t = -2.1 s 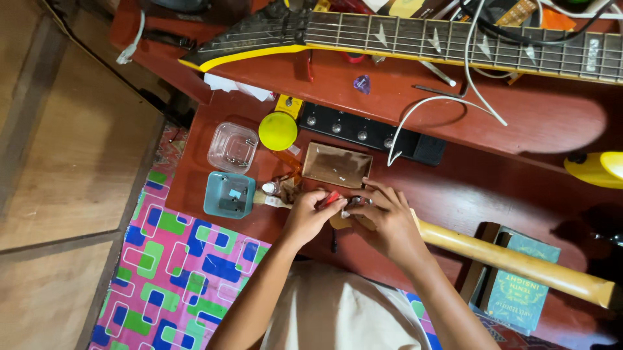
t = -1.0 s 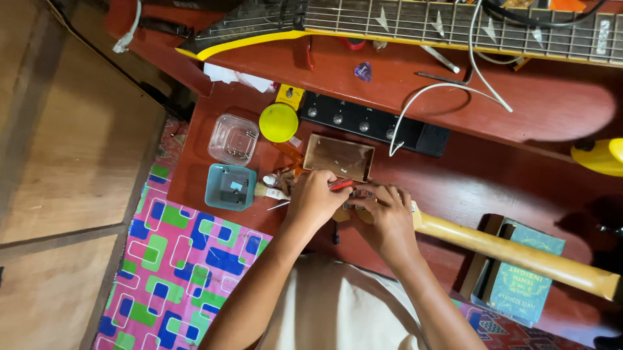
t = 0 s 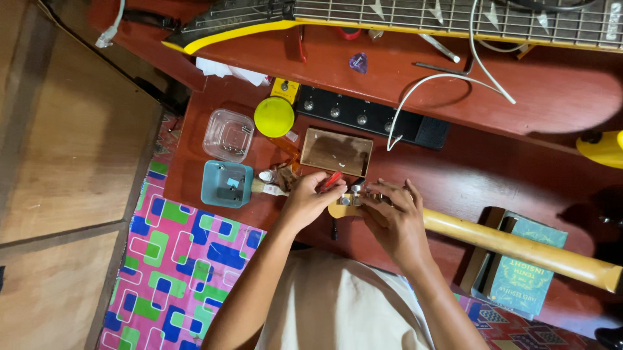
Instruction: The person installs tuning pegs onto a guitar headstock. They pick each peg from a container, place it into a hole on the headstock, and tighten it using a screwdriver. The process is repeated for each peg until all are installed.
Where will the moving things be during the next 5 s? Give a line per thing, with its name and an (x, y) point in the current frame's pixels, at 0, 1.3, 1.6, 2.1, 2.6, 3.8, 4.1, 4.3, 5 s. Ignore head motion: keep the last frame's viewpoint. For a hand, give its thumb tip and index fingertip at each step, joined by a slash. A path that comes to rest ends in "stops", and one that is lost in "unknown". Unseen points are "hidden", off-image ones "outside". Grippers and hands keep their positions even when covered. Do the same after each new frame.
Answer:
small red-handled screwdriver: (332, 181) (196, 199) (202, 200) (197, 198) (196, 226) (320, 207) (313, 207) (307, 209) (327, 203)
left hand: (347, 190)/(343, 188) (195, 202)/(200, 200) (201, 205)/(199, 202) (198, 202)/(202, 196) (208, 229)/(209, 224) (329, 209)/(331, 202) (321, 209)/(325, 203) (315, 211)/(320, 205) (329, 205)/(338, 197)
right hand: (361, 211)/(359, 201) (235, 187)/(230, 196) (254, 189)/(247, 195) (237, 182)/(233, 182) (236, 228)/(235, 230) (353, 213)/(354, 210) (352, 211)/(351, 210) (348, 212)/(349, 211) (346, 208)/(348, 205)

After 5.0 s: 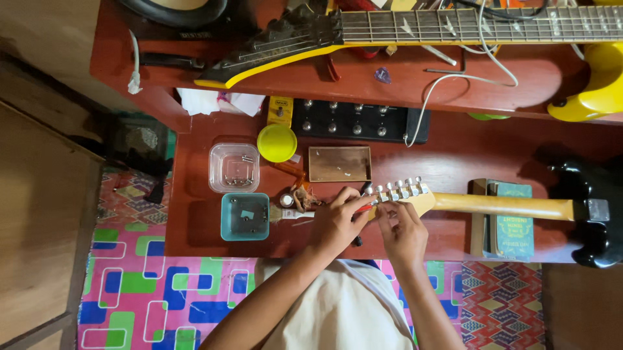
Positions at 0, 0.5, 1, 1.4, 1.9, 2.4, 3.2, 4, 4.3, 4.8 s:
small red-handled screwdriver: (364, 209) (363, 208) (362, 208) (361, 210) (411, 239) (462, 216) (453, 212) (437, 212) (438, 210) hidden
left hand: (366, 210)/(374, 200) (366, 211)/(371, 200) (366, 209)/(370, 201) (368, 215)/(373, 201) (404, 246)/(402, 236) (386, 211)/(382, 193) (384, 204)/(378, 190) (393, 201)/(390, 188) (459, 216)/(462, 202) (445, 198)/(449, 192)
right hand: (379, 209)/(382, 206) (378, 211)/(380, 208) (378, 211)/(380, 207) (380, 213)/(379, 209) (403, 245)/(391, 240) (469, 219)/(457, 210) (460, 213)/(448, 208) (422, 214)/(435, 208) (429, 210)/(433, 209) (417, 203)/(424, 196)

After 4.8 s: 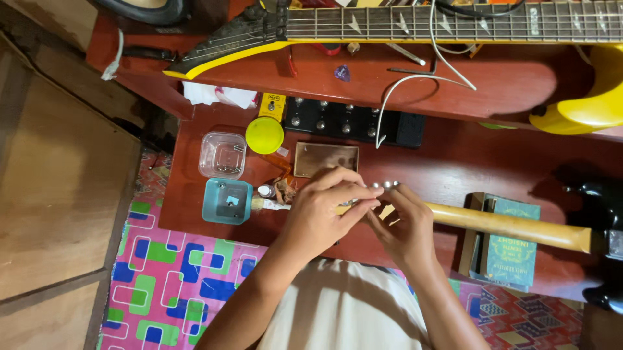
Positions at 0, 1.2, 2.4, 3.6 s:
left hand: (375, 202)/(377, 196) (382, 191)/(385, 181) (360, 209)/(370, 203) (389, 217)/(392, 218)
right hand: (365, 205)/(371, 200) (363, 201)/(365, 194) (370, 207)/(379, 199) (381, 225)/(380, 223)

